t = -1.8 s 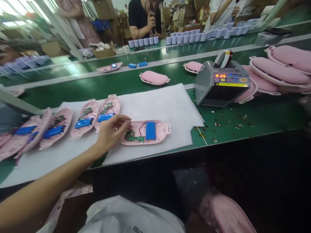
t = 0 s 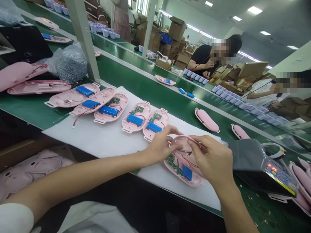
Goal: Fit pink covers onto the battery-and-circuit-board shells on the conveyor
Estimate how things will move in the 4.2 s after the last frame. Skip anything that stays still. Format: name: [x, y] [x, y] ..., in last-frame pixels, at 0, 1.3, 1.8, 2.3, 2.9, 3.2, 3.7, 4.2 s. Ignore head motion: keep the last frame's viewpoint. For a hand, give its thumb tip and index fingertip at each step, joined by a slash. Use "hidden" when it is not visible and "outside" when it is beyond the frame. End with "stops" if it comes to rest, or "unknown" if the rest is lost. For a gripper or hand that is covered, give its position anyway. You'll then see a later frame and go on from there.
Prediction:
pink shell with battery and circuit board: [184, 171] [184, 171] [184, 171] [184, 171] [184, 171] [184, 171] [174, 170] [192, 112]
pink oval cover with wire: [187, 152] [189, 150] [188, 150] [194, 153] [180, 147] [185, 148] [174, 169] [192, 110]
left hand: [182, 147]/[180, 137] [189, 145]/[180, 139] [185, 145]/[178, 140] [184, 145]/[178, 141] [180, 143]/[176, 142] [176, 145]/[174, 141] [160, 167]/[183, 159] [166, 112]/[163, 110]

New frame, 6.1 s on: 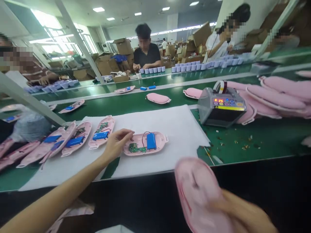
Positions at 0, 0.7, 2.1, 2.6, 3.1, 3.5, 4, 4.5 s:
pink shell with battery and circuit board: [145, 143] [137, 150] [137, 150] [137, 150] [137, 150] [137, 150] [137, 150] [133, 155]
pink oval cover with wire: hidden [150, 135] [147, 135] [149, 136] [150, 136] [151, 136] [153, 134] [151, 151]
small strip of amber tape: hidden hidden hidden hidden [158, 120] [142, 126] [126, 132] hidden
left hand: [133, 135]/[133, 136] [116, 133]/[118, 132] [124, 133]/[128, 134] unknown

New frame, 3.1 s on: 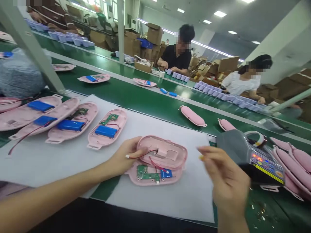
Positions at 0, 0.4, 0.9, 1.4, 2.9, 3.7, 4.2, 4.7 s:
pink shell with battery and circuit board: [155, 173] [155, 173] [155, 173] [147, 179] hidden hidden hidden hidden
pink oval cover with wire: [162, 152] [161, 152] [165, 150] [156, 168] hidden [179, 111] stops
pink shell with battery and circuit board: [107, 128] [107, 128] [107, 128] [107, 128] hidden [158, 164] [139, 170] [139, 169]
pink oval cover with wire: hidden hidden hidden hidden hidden hidden [155, 158] [148, 154]
small strip of amber tape: [202, 158] [175, 152] [148, 146] hidden hidden hidden hidden hidden
left hand: [151, 147]/[151, 149] [146, 151]/[145, 153] [146, 150]/[145, 150] [128, 182]/[152, 165] unknown
right hand: [205, 159]/[203, 161] [150, 144]/[149, 148] [152, 140]/[162, 142] [157, 182]/[153, 160] unknown

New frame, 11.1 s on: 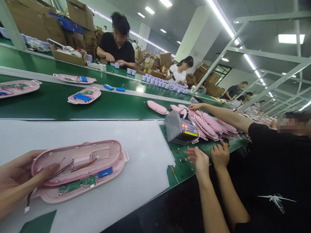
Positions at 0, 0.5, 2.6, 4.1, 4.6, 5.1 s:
pink shell with battery and circuit board: [82, 183] [82, 183] [62, 187] hidden hidden hidden
pink oval cover with wire: hidden [81, 161] [70, 188] hidden [153, 110] [153, 110]
pink shell with battery and circuit board: [85, 96] [85, 96] [85, 96] hidden hidden [120, 187]
pink oval cover with wire: hidden hidden hidden hidden outside [182, 190]

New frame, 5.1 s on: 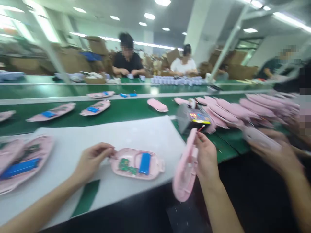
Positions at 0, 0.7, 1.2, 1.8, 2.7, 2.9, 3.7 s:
pink shell with battery and circuit board: [136, 164] [128, 168] stops
pink oval cover with wire: [186, 165] [139, 133] [112, 153] [113, 153] [122, 147] [119, 147] [110, 151]
left hand: [112, 146]/[111, 151] [106, 155]/[110, 157] [105, 155]/[112, 152] [110, 154]/[102, 150] [113, 146]/[112, 150] [112, 146]/[110, 150] [104, 150]/[109, 151]
right hand: [190, 135]/[191, 135] [130, 135]/[122, 136] [108, 142]/[106, 140] [108, 143]/[109, 141] [198, 126]/[194, 131] [196, 131]/[198, 134] [106, 144]/[110, 147]

